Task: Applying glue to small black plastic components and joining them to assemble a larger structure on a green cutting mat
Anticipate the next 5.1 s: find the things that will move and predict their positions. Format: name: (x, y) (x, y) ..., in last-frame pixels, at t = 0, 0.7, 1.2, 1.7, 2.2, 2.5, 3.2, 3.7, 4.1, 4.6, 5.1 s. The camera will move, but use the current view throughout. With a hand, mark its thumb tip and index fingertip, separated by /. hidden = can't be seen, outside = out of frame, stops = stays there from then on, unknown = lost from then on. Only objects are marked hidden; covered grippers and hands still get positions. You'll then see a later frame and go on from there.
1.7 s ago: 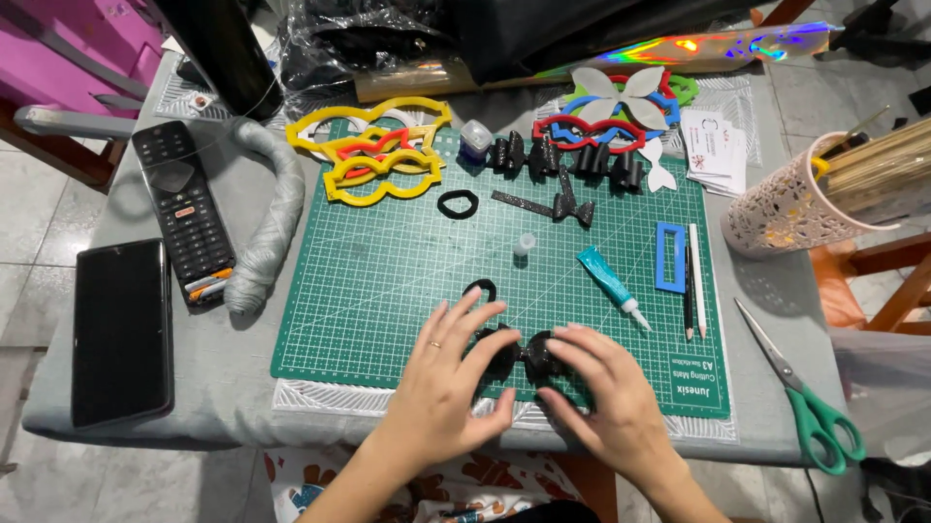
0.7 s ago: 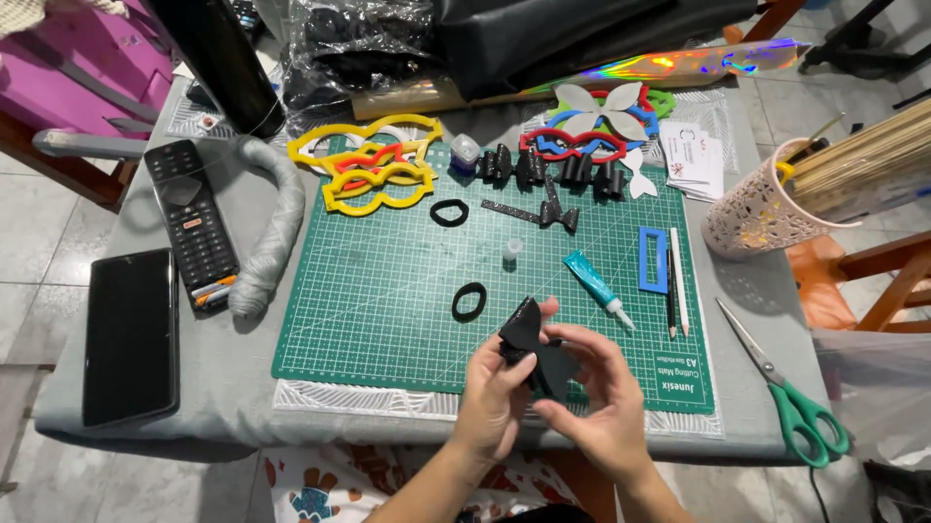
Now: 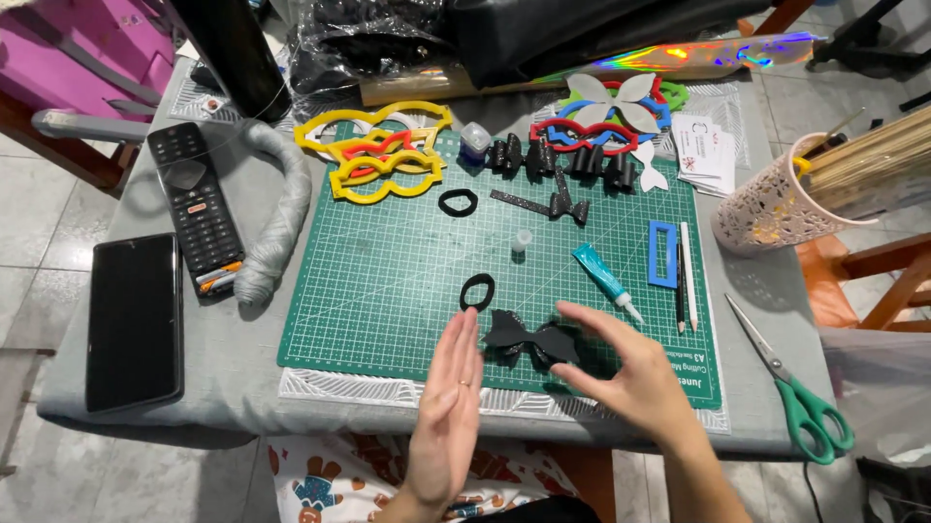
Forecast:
teal glue tube: (605, 279) (608, 266) (616, 311) (586, 323) (571, 324) (567, 323) (559, 324) (555, 326) (558, 327) (553, 339) (613, 291)
left hand: (457, 384)/(456, 314) (522, 366)/(528, 305) (534, 385)/(519, 321) (588, 435)/(543, 339) (587, 430)/(544, 340) (586, 427)/(543, 339) (586, 427)/(544, 339) (587, 431)/(550, 342) (587, 431)/(550, 342) (588, 431)/(552, 346) (539, 378)/(517, 324)
right hand: (559, 368)/(563, 308) (618, 284)/(621, 268) (618, 321)/(621, 295) (599, 322)/(590, 317) (584, 324)/(581, 323) (583, 326)/(580, 324) (576, 329)/(574, 325) (578, 332)/(573, 329) (581, 336)/(580, 332) (570, 359)/(572, 354) (631, 297)/(636, 290)

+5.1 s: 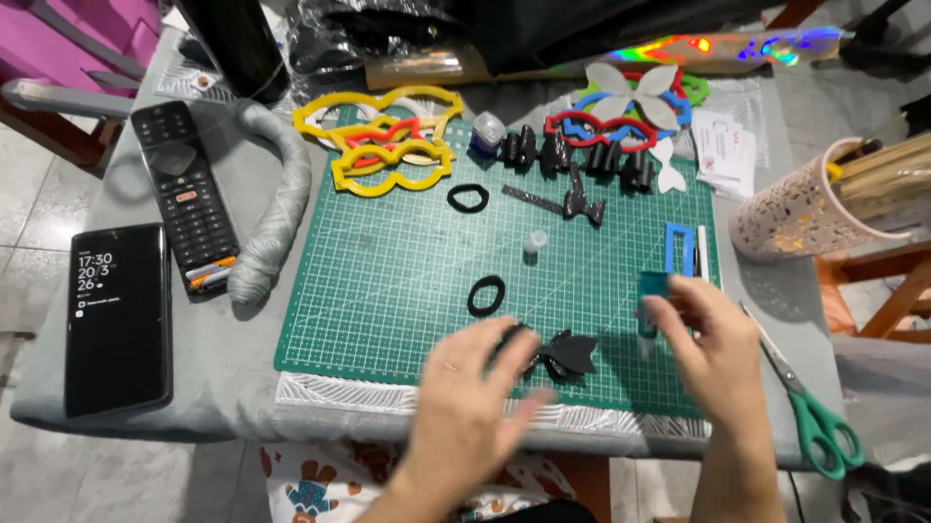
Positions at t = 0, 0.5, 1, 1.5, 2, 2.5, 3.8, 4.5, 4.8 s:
teal glue tube: (650, 309) (624, 292) (645, 313) stops
black elastic hair tie: (486, 295) (507, 290) (581, 332) (554, 351) (549, 348) (545, 345) (550, 335) (554, 342) (552, 344)
left hand: (555, 390)/(533, 333) (502, 284)/(484, 283) (562, 327)/(559, 311) (539, 352)/(537, 342) (533, 347)/(532, 339) (529, 341)/(539, 356) (532, 353)/(541, 347) (537, 383)/(547, 350) (538, 388)/(545, 353)
right hand: (653, 306)/(656, 297) (628, 293)/(630, 273) (581, 339)/(593, 332) (577, 358)/(581, 353) (571, 357)/(573, 346) (568, 355)/(571, 342) (570, 358)/(559, 350) (564, 366)/(560, 356) (561, 370)/(558, 355)

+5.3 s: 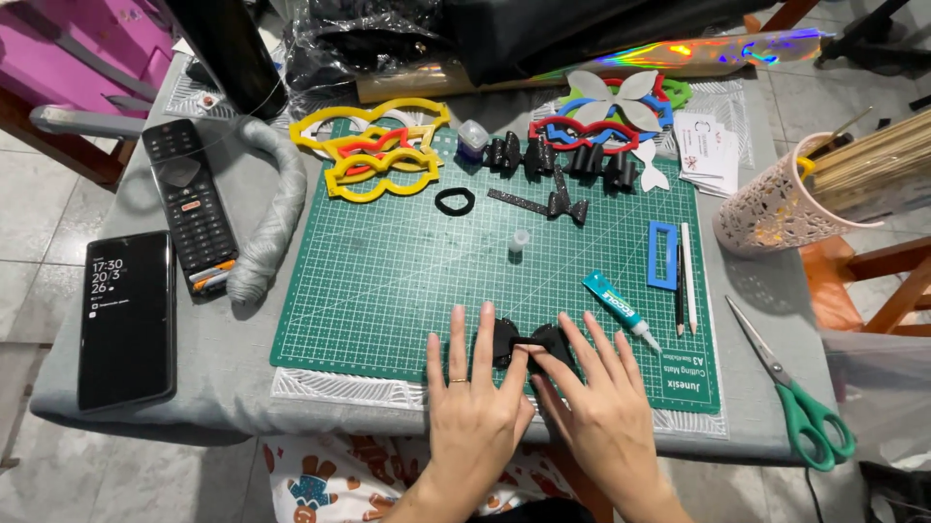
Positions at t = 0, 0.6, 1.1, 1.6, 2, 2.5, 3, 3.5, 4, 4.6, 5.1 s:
right hand: (538, 377)/(535, 350) (539, 382)/(536, 354) (539, 382)/(536, 355) (539, 382)/(535, 355) (540, 383)/(536, 356) (540, 384)/(535, 355) (540, 383)/(534, 354) (539, 384)/(535, 356) (538, 389)/(534, 356) (582, 230)/(589, 184) (596, 236)/(601, 209)

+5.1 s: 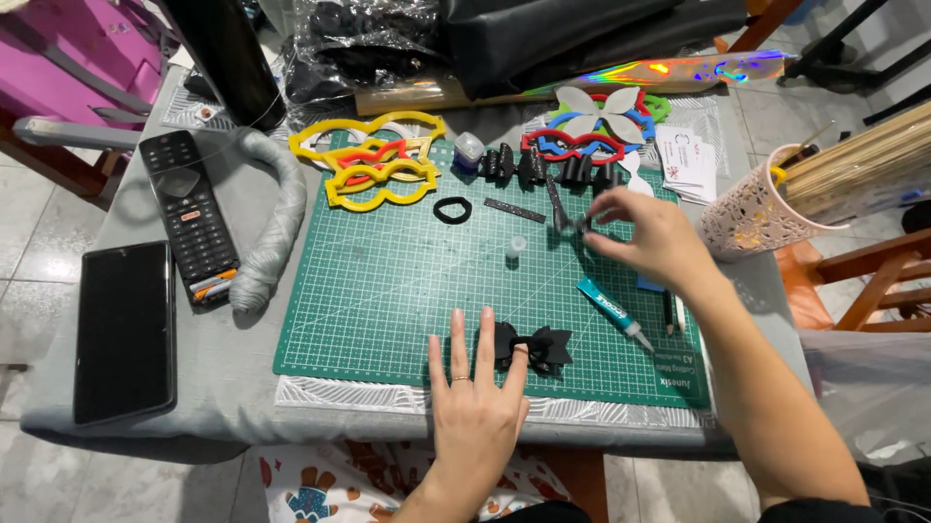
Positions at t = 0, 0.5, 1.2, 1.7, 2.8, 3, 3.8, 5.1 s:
small black glitter bow: (573, 228) (568, 248) stops
left hand: (521, 388)/(524, 351) (517, 381)/(522, 352) (513, 375)/(521, 352) (514, 376)/(518, 351) (510, 369)/(515, 354) (510, 367)/(515, 354) (494, 378)/(515, 350) (500, 377)/(516, 352)
right hand: (589, 243)/(592, 218) (552, 203)/(563, 187) (581, 216)/(575, 200) (559, 380)/(546, 370) (546, 390)/(533, 382) stops

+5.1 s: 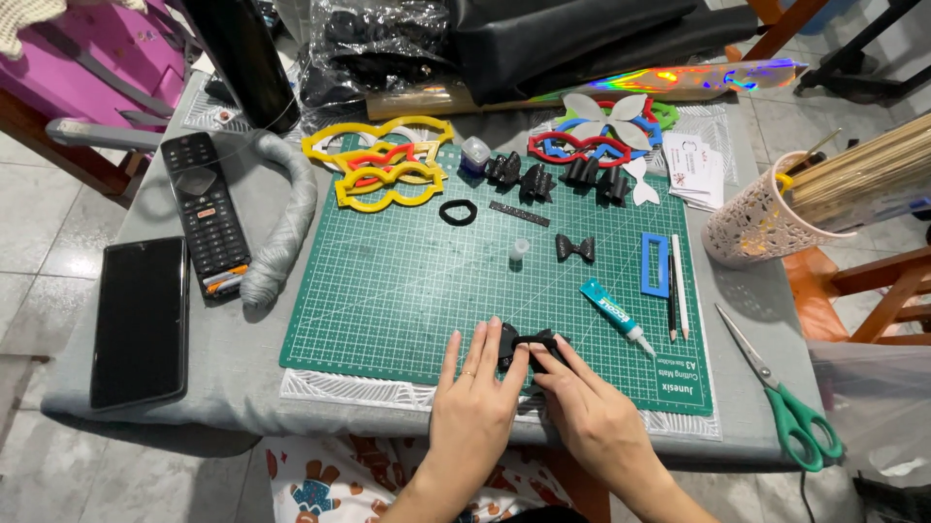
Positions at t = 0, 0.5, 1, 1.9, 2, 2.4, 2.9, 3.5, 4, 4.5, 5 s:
teal glue tube: (615, 314) (615, 314) (615, 314) (615, 314) (615, 314) (614, 306) (659, 362) (618, 363) (611, 371) stops
black glitter strip: hidden hidden hidden (547, 395) (545, 397) (559, 412) (554, 406) stops
left hand: (507, 373)/(523, 348) (507, 372)/(524, 348) (513, 368)/(525, 346) (563, 409)/(575, 397) (556, 394)/(572, 393) (565, 402)/(561, 414) (550, 388)/(544, 391) stops
right hand: (552, 390)/(539, 379) (548, 391)/(538, 379) (551, 393)/(539, 379) (580, 438)/(564, 425) (594, 427)/(572, 412) (613, 313)/(621, 299) (684, 353)/(676, 338) (645, 359)/(636, 349) (633, 376)/(626, 366) stops

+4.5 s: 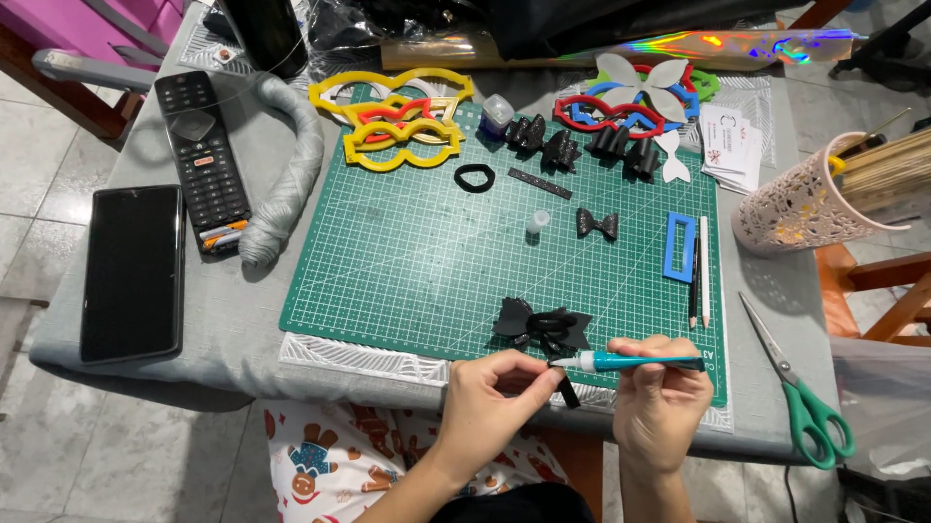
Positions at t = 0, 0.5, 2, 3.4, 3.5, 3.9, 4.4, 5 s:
teal glue tube: (627, 362) (628, 363) (630, 374) (649, 366) (654, 359) (636, 355) (634, 362) (631, 363)
right hand: (649, 368)/(641, 354) (650, 368)/(641, 357) (649, 378)/(645, 375) (673, 373)/(667, 363) (685, 365)/(676, 353) (668, 347)/(661, 334) (663, 365)/(658, 355) (656, 367)/(654, 357)

